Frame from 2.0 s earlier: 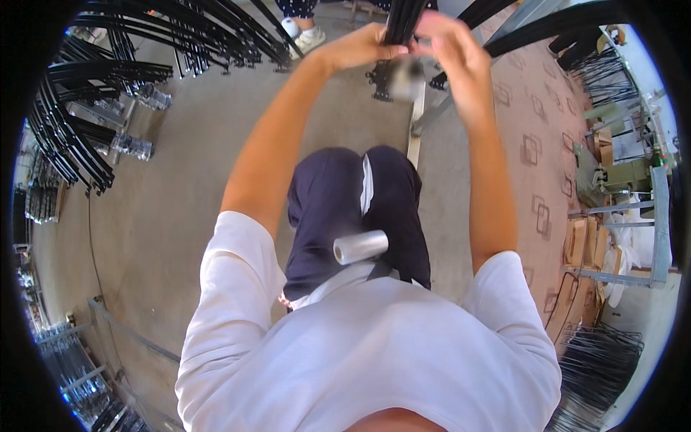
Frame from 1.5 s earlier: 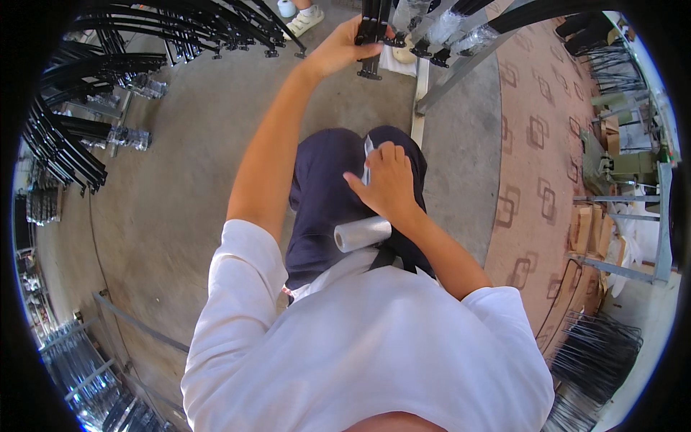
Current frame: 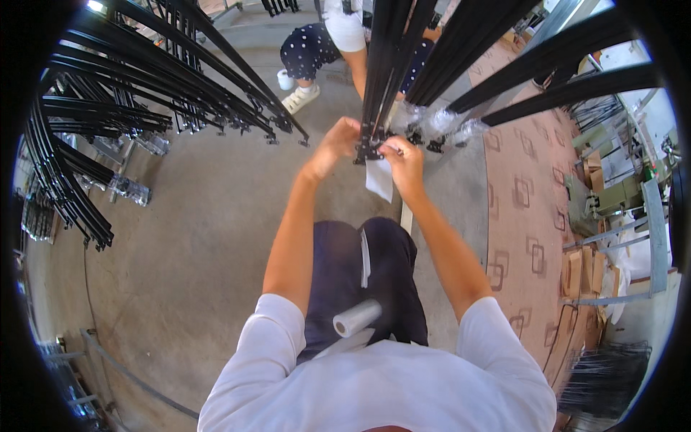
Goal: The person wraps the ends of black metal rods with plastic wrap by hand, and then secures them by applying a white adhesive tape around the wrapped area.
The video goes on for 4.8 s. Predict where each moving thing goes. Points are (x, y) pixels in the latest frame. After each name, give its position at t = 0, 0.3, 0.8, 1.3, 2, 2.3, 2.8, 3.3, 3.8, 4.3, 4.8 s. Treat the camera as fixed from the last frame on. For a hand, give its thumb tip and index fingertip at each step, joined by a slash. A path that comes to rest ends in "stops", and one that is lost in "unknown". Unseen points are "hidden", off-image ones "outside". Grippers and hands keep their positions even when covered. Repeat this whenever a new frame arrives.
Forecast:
bundle of black metal rods: (385, 76) (395, 47) (397, 46) (397, 41) (392, 42) (390, 43) (388, 45) (379, 50) (369, 56) stops
white protective sheet: (379, 179) (366, 176) (365, 159) (370, 159) (376, 173) (376, 179) (364, 150) (365, 150) (363, 153) (369, 153) (370, 158)
left hand: (351, 150)/(364, 132) (357, 145)/(352, 144) (359, 133)/(354, 133) (359, 134)/(354, 135) (357, 140)/(358, 137) (354, 141)/(354, 139) (350, 123)/(348, 119) (348, 122)/(345, 121) (344, 123)/(349, 115) (349, 126)/(357, 119) (356, 138)/(352, 128)
right hand: (384, 149)/(384, 147) (378, 154)/(380, 155) (385, 143)/(388, 139) (390, 141)/(389, 139) (392, 147)/(389, 143) (388, 149)/(385, 145) (388, 140)/(391, 132) (383, 128)/(388, 126) (377, 141)/(378, 130) (373, 142)/(384, 135) (374, 145)/(384, 137)

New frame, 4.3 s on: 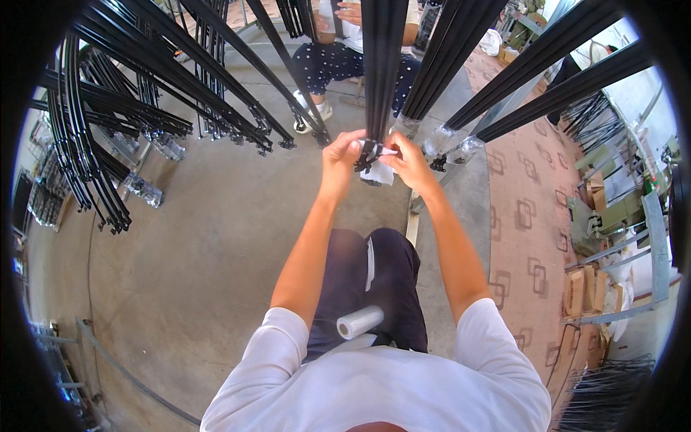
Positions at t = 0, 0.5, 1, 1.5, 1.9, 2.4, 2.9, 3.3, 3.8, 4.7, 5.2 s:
roll of clear plastic wrap: (361, 322) (361, 322) (361, 322) (361, 322) (361, 322) (361, 322) (361, 322) (356, 325) (399, 254) (383, 222) (379, 223)
bundle of black metal rods: (381, 80) (382, 77) (390, 59) (369, 58) (360, 75) (337, 28) (344, 71) (345, 88) (342, 124) stops
white protective sheet: (376, 165) (378, 170) (380, 169) (373, 169) (379, 172) (396, 159) (380, 158) (373, 159) (348, 159) stops
left hand: (358, 141)/(366, 135) (364, 152)/(361, 143) (359, 152)/(360, 147) (356, 152)/(354, 150) (360, 154)/(360, 155) (363, 157)/(366, 147) (328, 135)/(341, 131) (331, 143)/(343, 132) (319, 209)/(317, 194) (363, 221)/(361, 219) (340, 201)/(342, 200)
right hand: (379, 157)/(389, 151) (380, 159)/(389, 152) (389, 159)/(394, 152) (375, 168)/(381, 159) (374, 165)/(384, 156) (379, 167)/(385, 139) (385, 243)/(375, 240) (363, 337)/(349, 317) (411, 250)/(389, 232) (385, 229)/(379, 205) (390, 218)/(372, 200)

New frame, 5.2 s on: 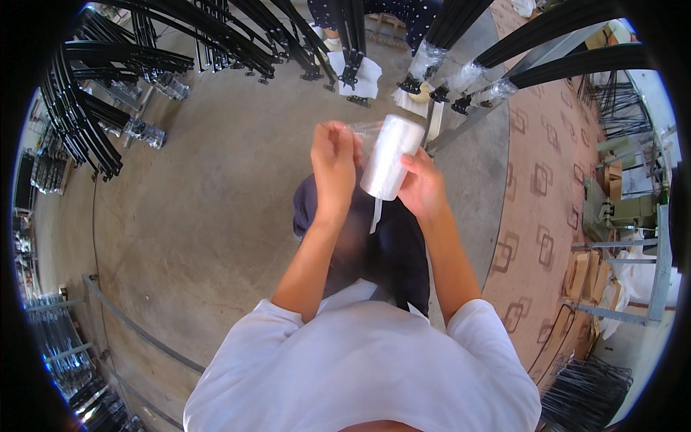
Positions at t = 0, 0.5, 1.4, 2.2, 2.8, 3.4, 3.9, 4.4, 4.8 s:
roll of clear plastic wrap: (391, 158) (397, 116) (383, 26) (360, 33) (375, 42) (398, 152) (447, 162) (482, 157) (454, 129)
bundle of black metal rods: (352, 41) (352, 41) (343, 19) (386, 26) (435, 13) (454, 18) (497, 38) (490, 53) (455, 55)
left hand: (348, 129)/(350, 129) (325, 70)/(328, 75) (332, 50)/(335, 53) (352, 42)/(330, 32) (395, 60)/(378, 41) (404, 187)/(408, 137) (448, 194)/(444, 136) (455, 115)/(461, 104) (416, 103)/(429, 98)
right hand: (405, 153)/(385, 131) (403, 112)/(391, 84) (360, 35)/(391, 12) (356, 34)/(376, 10) (376, 79)/(403, 61) (397, 73)/(410, 66) (432, 170)/(446, 130) (465, 153)/(479, 137) (438, 123)/(472, 98)

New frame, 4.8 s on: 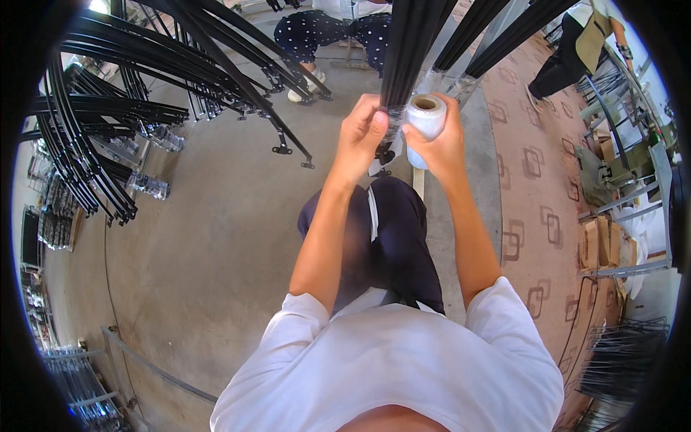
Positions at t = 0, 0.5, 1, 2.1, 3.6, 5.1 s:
roll of clear plastic wrap: (423, 127) (490, 160) (439, 129) (429, 85) (323, 154) (406, 116)
bundle of black metal rods: (405, 65) (351, 63) (310, 65) (377, 70) (425, 45) (392, 77)
left hand: (384, 112)/(395, 106) (355, 109)/(364, 104) (326, 111)/(340, 109) (362, 117)/(371, 114) (362, 156)/(316, 139) (374, 128)/(381, 116)
right hand: (408, 126)/(432, 97) (468, 159)/(508, 133) (462, 118)/(432, 86) (417, 74)/(419, 63) (385, 117)/(381, 101) (391, 114)/(393, 88)

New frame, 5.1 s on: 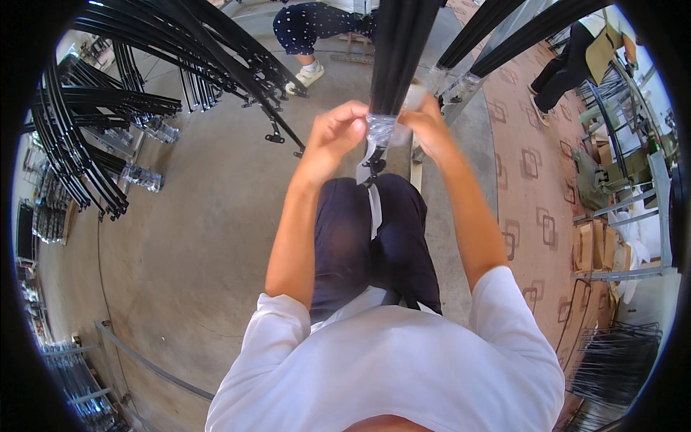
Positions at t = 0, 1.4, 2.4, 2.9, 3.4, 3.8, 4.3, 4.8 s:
roll of clear plastic wrap: (406, 113) (396, 190) (326, 153) (370, 207) (406, 201) (366, 135) (345, 165) (332, 207)
bundle of black metal rods: (394, 73) (365, 90) (365, 90) (365, 90) (412, 82) (439, 72) (452, 72) (429, 83)
left hand: (374, 126)/(381, 113) (350, 144)/(351, 128) (352, 157)/(329, 142) (383, 213)/(364, 193) (380, 182)/(389, 152) (371, 179)/(377, 164) (372, 176)/(346, 153) (348, 202)/(343, 179)
right hand: (392, 111)/(394, 85) (375, 204)/(393, 173) (355, 130)/(338, 118) (383, 203)/(385, 174) (405, 203)/(416, 178) (366, 136)/(366, 114) (365, 160)/(360, 135) (376, 192)/(374, 169)

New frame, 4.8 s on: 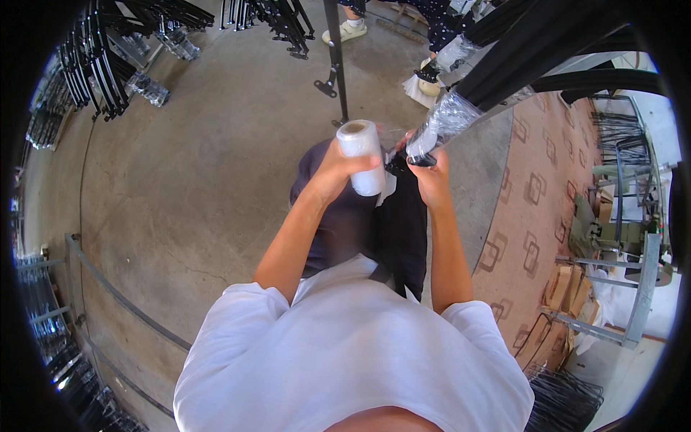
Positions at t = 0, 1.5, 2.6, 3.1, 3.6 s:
roll of clear plastic wrap: (362, 158) (401, 237) (375, 237) stops
bundle of black metal rods: (497, 76) (452, 63) (419, 20) (416, 36) (416, 36)
white protective sheet: hidden hidden (383, 183) (374, 177) (360, 182)
left hand: (377, 159)/(376, 134) (407, 262)/(409, 232) (372, 187)/(371, 187) (367, 180)/(369, 184) (336, 181)/(341, 184)
right hand: (406, 159)/(410, 135) (398, 127)/(394, 109) (397, 94)/(401, 81) (390, 180)/(389, 161) (385, 210)/(380, 190)

